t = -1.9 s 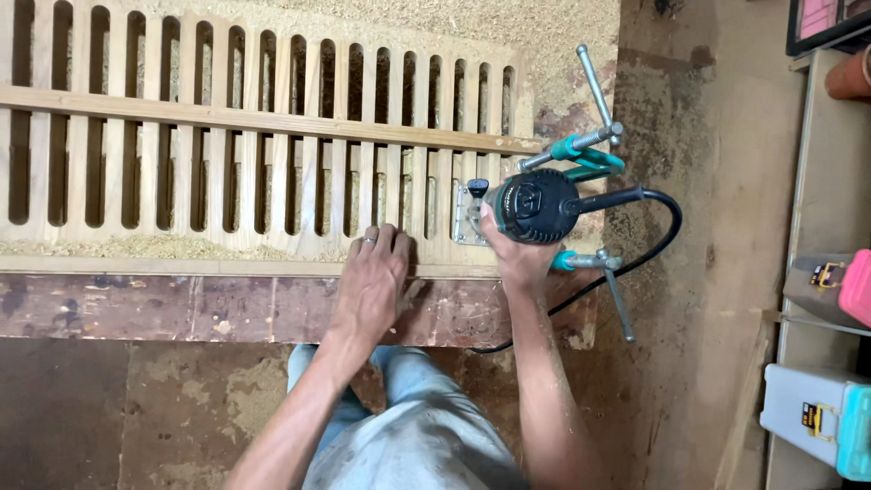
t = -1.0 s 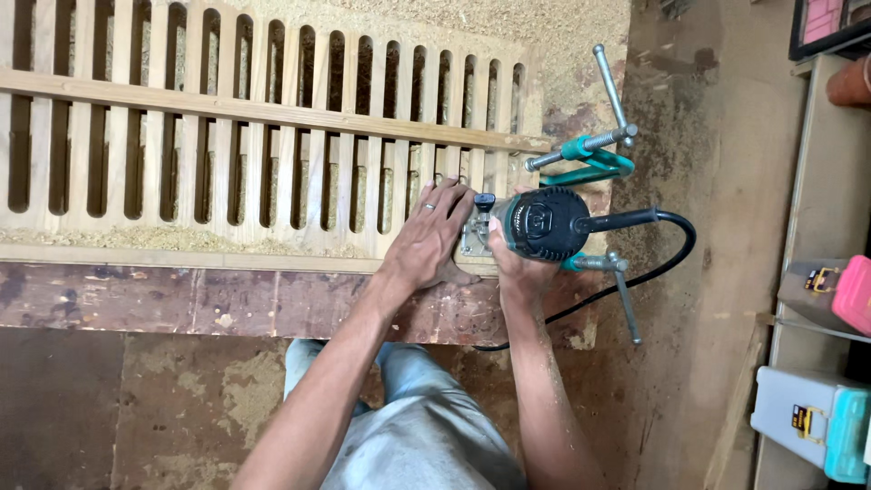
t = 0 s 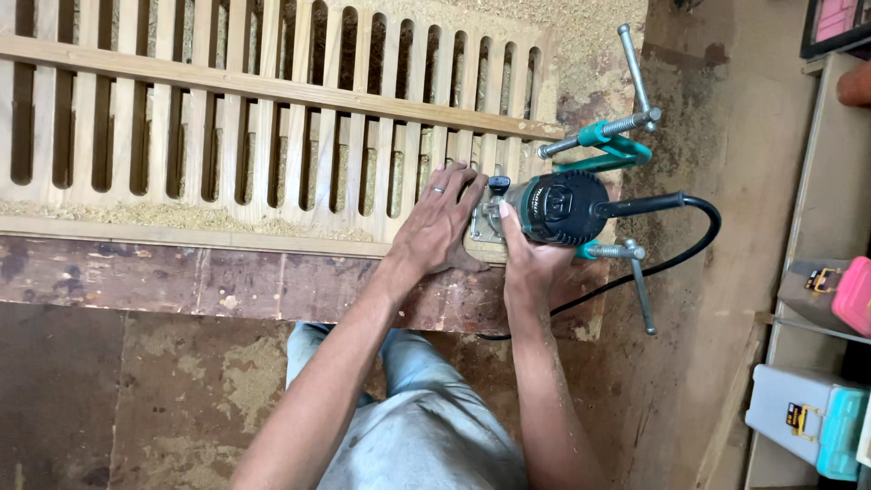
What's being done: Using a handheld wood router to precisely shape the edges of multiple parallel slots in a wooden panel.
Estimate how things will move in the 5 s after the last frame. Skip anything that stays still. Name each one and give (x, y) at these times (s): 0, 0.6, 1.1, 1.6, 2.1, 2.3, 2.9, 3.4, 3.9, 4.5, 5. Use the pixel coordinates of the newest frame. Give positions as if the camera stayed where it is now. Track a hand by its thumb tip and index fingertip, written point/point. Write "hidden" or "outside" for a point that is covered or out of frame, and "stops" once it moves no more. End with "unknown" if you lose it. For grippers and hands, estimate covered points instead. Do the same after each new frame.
black and teal corded wood router: (550, 211) (551, 203) (554, 186) (553, 198) (549, 211) (548, 221) (550, 216) (548, 223) (544, 224) (544, 216) (542, 206)
left hand: (481, 277)/(485, 180) (479, 271)/(470, 193) (507, 285)/(516, 278) (456, 279)/(454, 194) (444, 234)/(485, 183) (441, 226)/(482, 191) (479, 266)/(485, 187) (479, 273)/(480, 193) (476, 275)/(479, 192) (454, 263)/(475, 186) (479, 280)/(474, 177)
right hand: (499, 210)/(558, 193) (499, 205)/(560, 183) (502, 196)/(552, 166) (496, 203)/(549, 184) (498, 207)/(552, 193) (498, 217)/(535, 203) (498, 216)/(548, 196) (491, 218)/(542, 199) (495, 212)/(548, 199) (488, 207)/(545, 196) (492, 203)/(551, 185)

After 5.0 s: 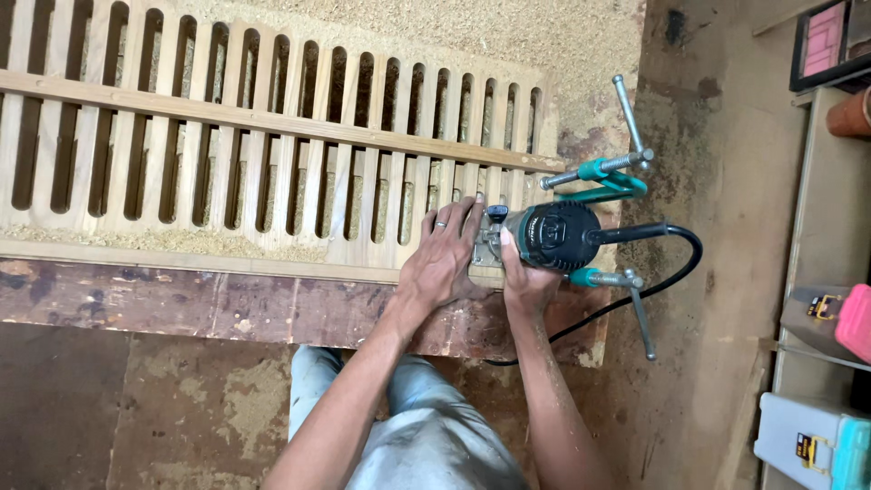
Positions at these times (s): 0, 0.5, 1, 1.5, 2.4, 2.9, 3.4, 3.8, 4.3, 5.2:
black and teal corded wood router: (544, 237) (545, 233) (544, 198) (544, 227) (549, 184) (554, 181) (553, 216) (553, 200) (555, 176) (550, 230)
left hand: (483, 306)/(479, 209) (490, 304)/(479, 212) (492, 307)/(477, 214) (477, 288)/(481, 208) (444, 264)/(474, 210) (480, 288)/(476, 214) (483, 297)/(482, 243) (489, 295)/(482, 259) (495, 316)/(506, 268) (460, 304)/(466, 282)
right hand: (497, 233)/(553, 217) (494, 228)/(547, 211) (496, 199)/(553, 190) (496, 226)/(544, 206) (497, 171)/(554, 166) (507, 180)/(562, 166) (503, 212)/(557, 195) (501, 201)/(551, 186) (507, 188)/(554, 169) (505, 235)/(565, 219)

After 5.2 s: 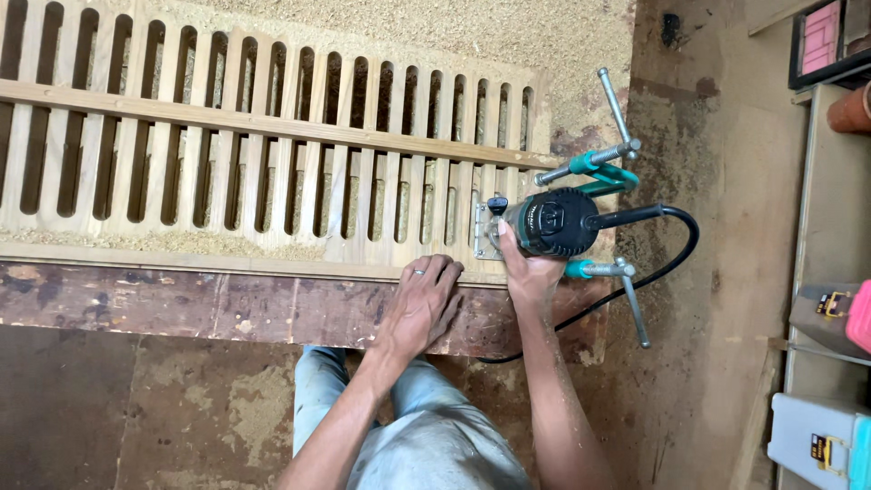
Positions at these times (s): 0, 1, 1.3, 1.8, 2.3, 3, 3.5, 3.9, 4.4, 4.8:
black and teal corded wood router: (544, 225) (537, 239) (541, 218) (542, 185) (543, 172) (546, 171) (542, 203) (541, 234) (537, 238) (533, 226)
right hand: (500, 230)/(559, 213) (494, 247)/(539, 232) (488, 216)/(544, 207) (497, 191)/(546, 179) (502, 186)/(554, 182) (499, 172)/(553, 164) (495, 205)/(547, 189) (498, 235)/(546, 222) (493, 237)/(547, 229) (489, 222)/(542, 215)

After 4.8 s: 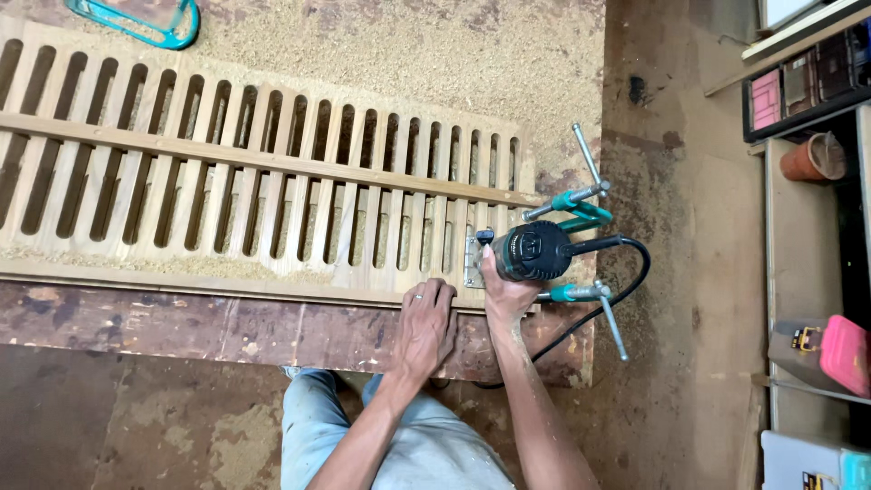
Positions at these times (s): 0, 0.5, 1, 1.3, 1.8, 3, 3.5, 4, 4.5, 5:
black and teal corded wood router: (523, 253) (528, 208) (536, 206) (536, 208) (535, 239) (528, 265) (531, 211) (540, 209) (538, 239) (538, 273)
right hand: (482, 250)/(530, 243) (487, 213)/(530, 205) (494, 213)/(545, 209) (494, 221)/(544, 216) (490, 246)/(536, 233) (482, 258)/(524, 251) (482, 201)/(539, 209) (494, 216)/(550, 222) (490, 245)/(545, 240) (491, 273)/(539, 261)

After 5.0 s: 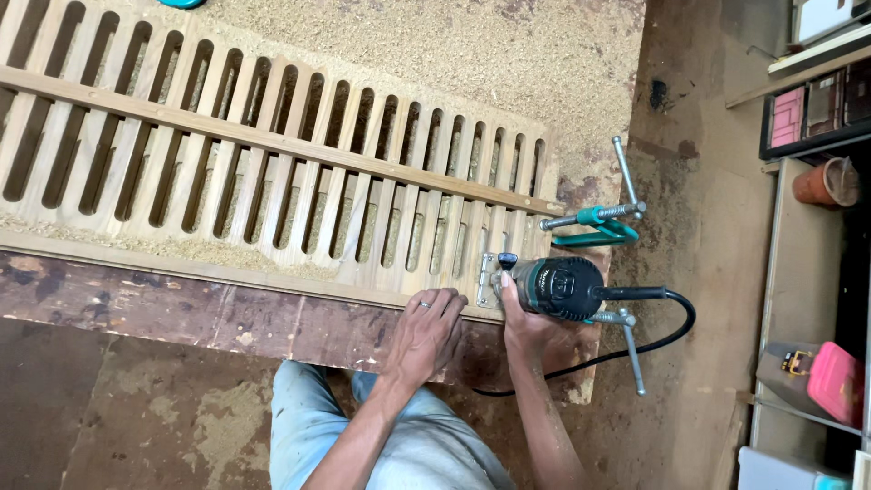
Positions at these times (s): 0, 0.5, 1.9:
black and teal corded wood router: (550, 287) (545, 285) (556, 243)
right hand: (501, 282)/(553, 274) (493, 278)/(541, 271) (503, 244)/(557, 237)

